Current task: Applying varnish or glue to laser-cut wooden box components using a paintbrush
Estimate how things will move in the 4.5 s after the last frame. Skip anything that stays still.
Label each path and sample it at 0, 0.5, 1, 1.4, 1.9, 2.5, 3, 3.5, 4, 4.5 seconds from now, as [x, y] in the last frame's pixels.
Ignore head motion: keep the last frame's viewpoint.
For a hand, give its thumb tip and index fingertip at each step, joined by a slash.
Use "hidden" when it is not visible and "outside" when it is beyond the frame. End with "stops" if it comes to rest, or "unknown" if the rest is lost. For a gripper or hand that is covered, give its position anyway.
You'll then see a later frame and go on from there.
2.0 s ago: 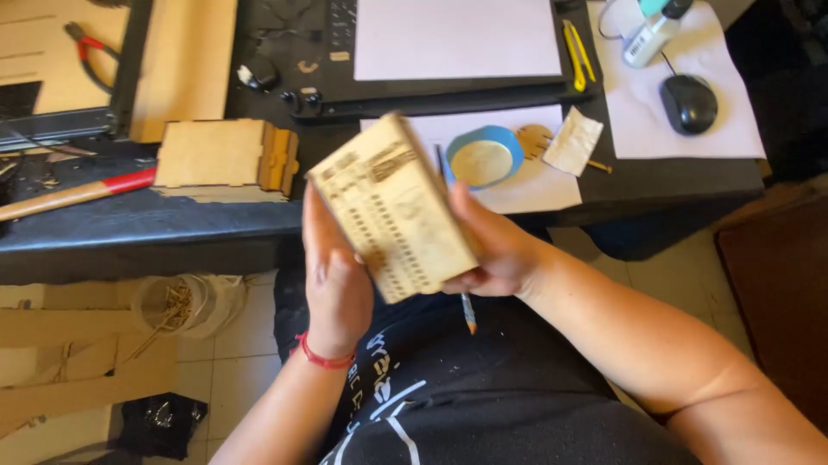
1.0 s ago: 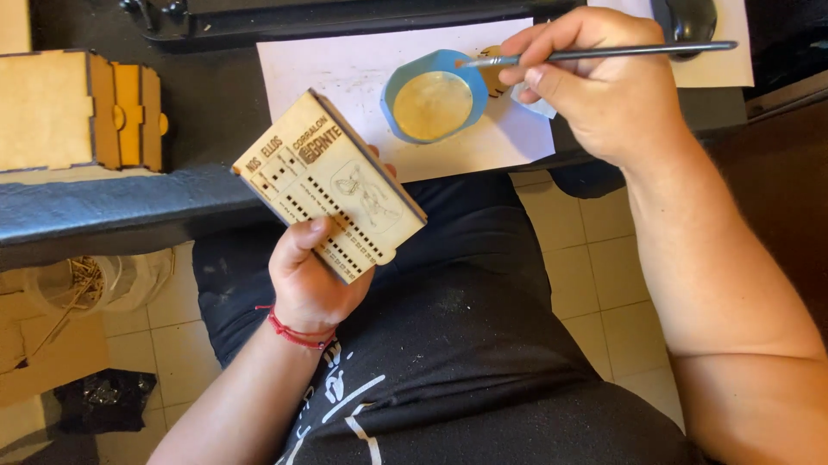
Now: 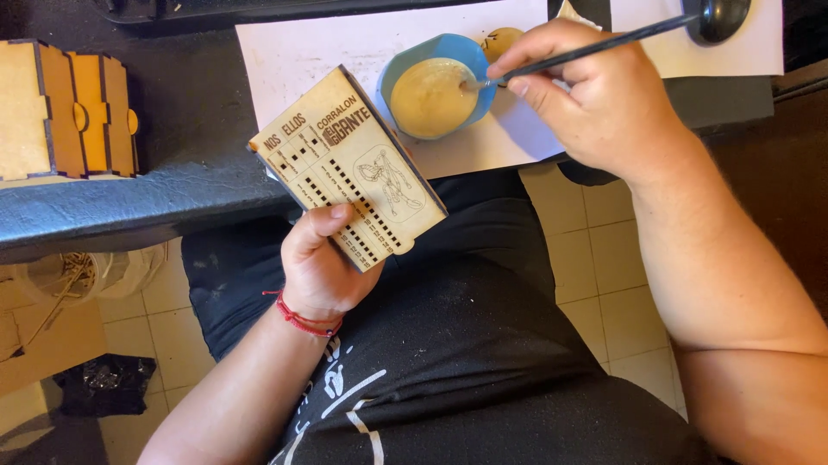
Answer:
engraved wooden scoreboard box: [349, 168] [336, 183] [340, 190] [329, 212] [331, 231] [338, 236] [353, 238] [372, 250] [378, 265] [342, 232]
dark-handled paintbrush: [582, 52] [634, 22] [524, 163] [513, 275] [558, 311] [543, 265] [530, 312] [519, 248] [574, 296] [634, 16]
left hand: [343, 210]/[343, 146] [323, 239]/[362, 157] [346, 254]/[366, 166] [335, 282]/[365, 186] [340, 303]/[368, 210] [344, 308]/[365, 216] [352, 312]/[372, 224] [359, 322]/[388, 231] [357, 336]/[390, 220] [343, 297]/[357, 216]
right hand: [513, 74]/[498, 69] [578, 26]/[601, 20] [471, 181]/[488, 158] [453, 259]/[460, 258] [487, 296]/[501, 286] [460, 284]/[466, 280] [429, 302]/[427, 309] [425, 243]/[444, 230] [439, 284]/[456, 271] [557, 28]/[561, 37]

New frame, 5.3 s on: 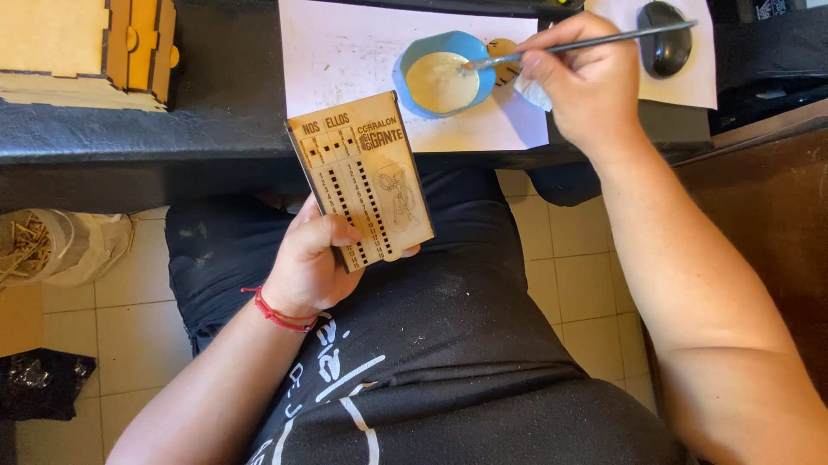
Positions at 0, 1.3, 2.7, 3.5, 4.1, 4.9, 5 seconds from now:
engraved wooden scoreboard box: [362, 180] [395, 196] [404, 208] [404, 213] [399, 200] [353, 176] [341, 177]
dark-handled paintbrush: [578, 45] [597, 206] [646, 229] [601, 276] [595, 247] [648, 58] [612, 37]
left hand: [356, 236]/[379, 164] [373, 257]/[408, 181] [375, 268]/[423, 189] [384, 272]/[419, 192] [394, 263]/[407, 180] [361, 229]/[357, 160] [353, 227]/[354, 166]
right hand: [524, 51]/[529, 46] [496, 193]/[494, 186] [516, 224]/[538, 207] [495, 220]/[529, 217] [511, 189]/[531, 189] [588, 38]/[604, 40] [530, 40]/[537, 38]

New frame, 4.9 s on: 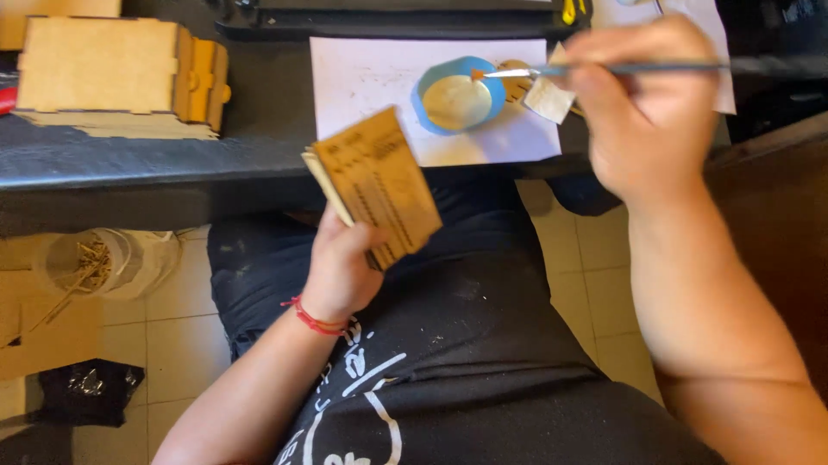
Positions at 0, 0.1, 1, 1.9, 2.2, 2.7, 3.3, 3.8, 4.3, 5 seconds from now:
engraved wooden scoreboard box: [374, 187] [364, 189] [375, 197] [402, 192] [398, 189] [401, 186] [410, 192] [412, 197] [415, 200] [435, 223]
dark-handled paintbrush: [634, 68] [605, 51] [607, 62] [524, 199] [514, 198] [482, 256] [499, 244] [504, 253] [516, 236] [567, 210]
left hand: [381, 235]/[378, 173] [374, 234]/[375, 179] [375, 240]/[380, 181] [412, 247]/[402, 185] [413, 241]/[398, 180] [416, 241]/[409, 181] [416, 247]/[411, 180] [411, 252]/[414, 183] [413, 254]/[415, 184] [409, 272]/[438, 211]
right hand: [577, 54]/[592, 55] [530, 58]/[536, 57] [565, 48]/[574, 64] [448, 182]/[461, 176] [449, 169]/[468, 167] [417, 230]/[432, 216] [435, 218]/[446, 205] [442, 231]/[448, 218] [452, 210]/[459, 205] [457, 237]/[473, 222]

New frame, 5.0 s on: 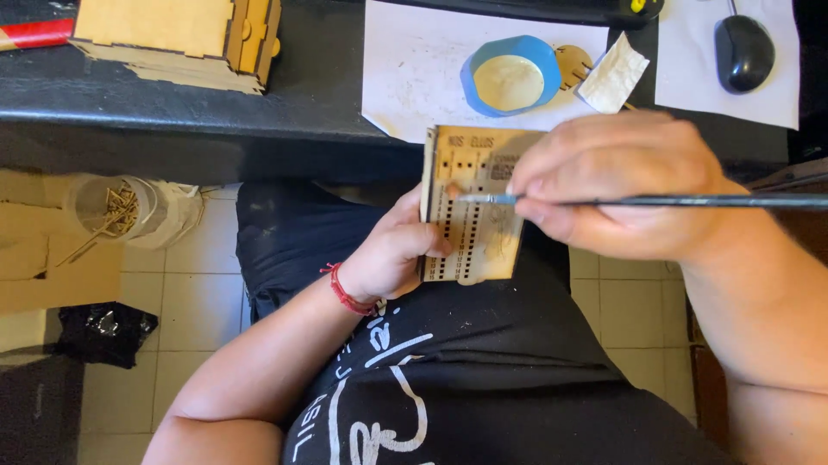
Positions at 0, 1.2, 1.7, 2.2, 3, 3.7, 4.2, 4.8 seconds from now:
engraved wooden scoreboard box: [477, 204] [477, 204] [479, 205] [478, 205] [460, 189] [453, 147] [449, 147] [450, 140]
dark-handled paintbrush: [640, 200] [681, 171] [685, 180] [688, 182] [654, 197] [529, 256] [564, 244] [551, 268]
left hand: [445, 251]/[482, 191] [442, 244]/[480, 194] [441, 248]/[482, 196] [441, 249]/[486, 196] [443, 236]/[467, 164] [473, 213]/[481, 163] [473, 213]/[483, 163] [471, 206]/[473, 157]
right hand: [512, 217]/[532, 203] [565, 153]/[584, 157] [563, 166]/[585, 176] [577, 153]/[586, 178] [602, 143]/[593, 164] [482, 223]/[478, 221] [521, 186]/[495, 190] [496, 227]/[498, 235]

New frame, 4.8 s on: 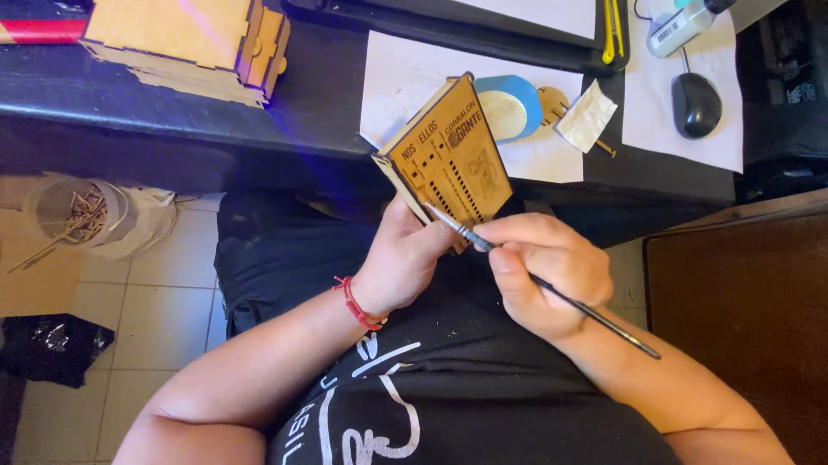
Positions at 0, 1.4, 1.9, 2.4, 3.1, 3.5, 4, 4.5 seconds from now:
engraved wooden scoreboard box: [446, 163] [442, 170] [324, 170] [329, 181] [437, 193] [412, 189] [419, 201] [421, 203]
dark-handled paintbrush: [541, 282] [693, 209] [596, 121] [609, 120] [599, 195] [600, 233] [595, 251] [587, 253]
left hand: [463, 225]/[467, 179] [432, 238]/[458, 175] [303, 228]/[350, 132] [275, 214]/[336, 132] [417, 245]/[438, 178] [343, 200]/[440, 161] [334, 175]/[464, 166] [341, 179]/[461, 168]
right hand: [492, 243]/[492, 250] [682, 179]/[685, 177] [558, 115]/[559, 112] [564, 118]/[564, 112] [557, 192]/[573, 180] [543, 223]/[559, 220] [537, 252]/[540, 241] [524, 260]/[529, 258]

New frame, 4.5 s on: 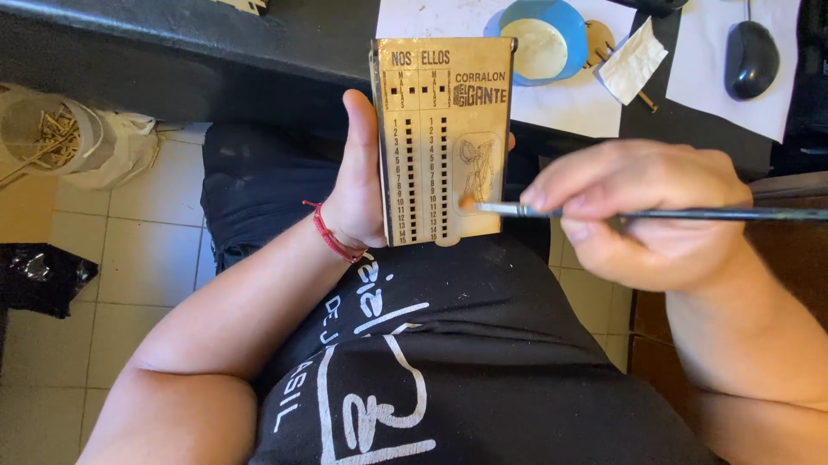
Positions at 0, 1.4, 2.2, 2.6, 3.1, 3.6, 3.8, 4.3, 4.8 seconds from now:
engraved wooden scoreboard box: [442, 141] [449, 132] [458, 136] [458, 144] [452, 147] [458, 142] [457, 148] [458, 142] [462, 134]
dark-handled paintbrush: [647, 213] [680, 261] [710, 210] [687, 246] [605, 334] [623, 266] [587, 343] [643, 282] [575, 333]
left hand: [349, 103]/[493, 101] [353, 89]/[506, 97] [361, 92]/[515, 94] [380, 76]/[524, 114] [394, 80]/[520, 121] [399, 73]/[523, 115] [397, 79]/[522, 119] [395, 75]/[518, 107] [394, 70]/[527, 109]
right hand: [564, 217]/[573, 215] [584, 258]/[593, 243] [624, 170]/[659, 165] [607, 231]/[625, 221] [573, 328]/[559, 309] [627, 282]/[615, 283] [564, 334]/[536, 322] [562, 269]/[575, 257] [516, 333]/[528, 313]

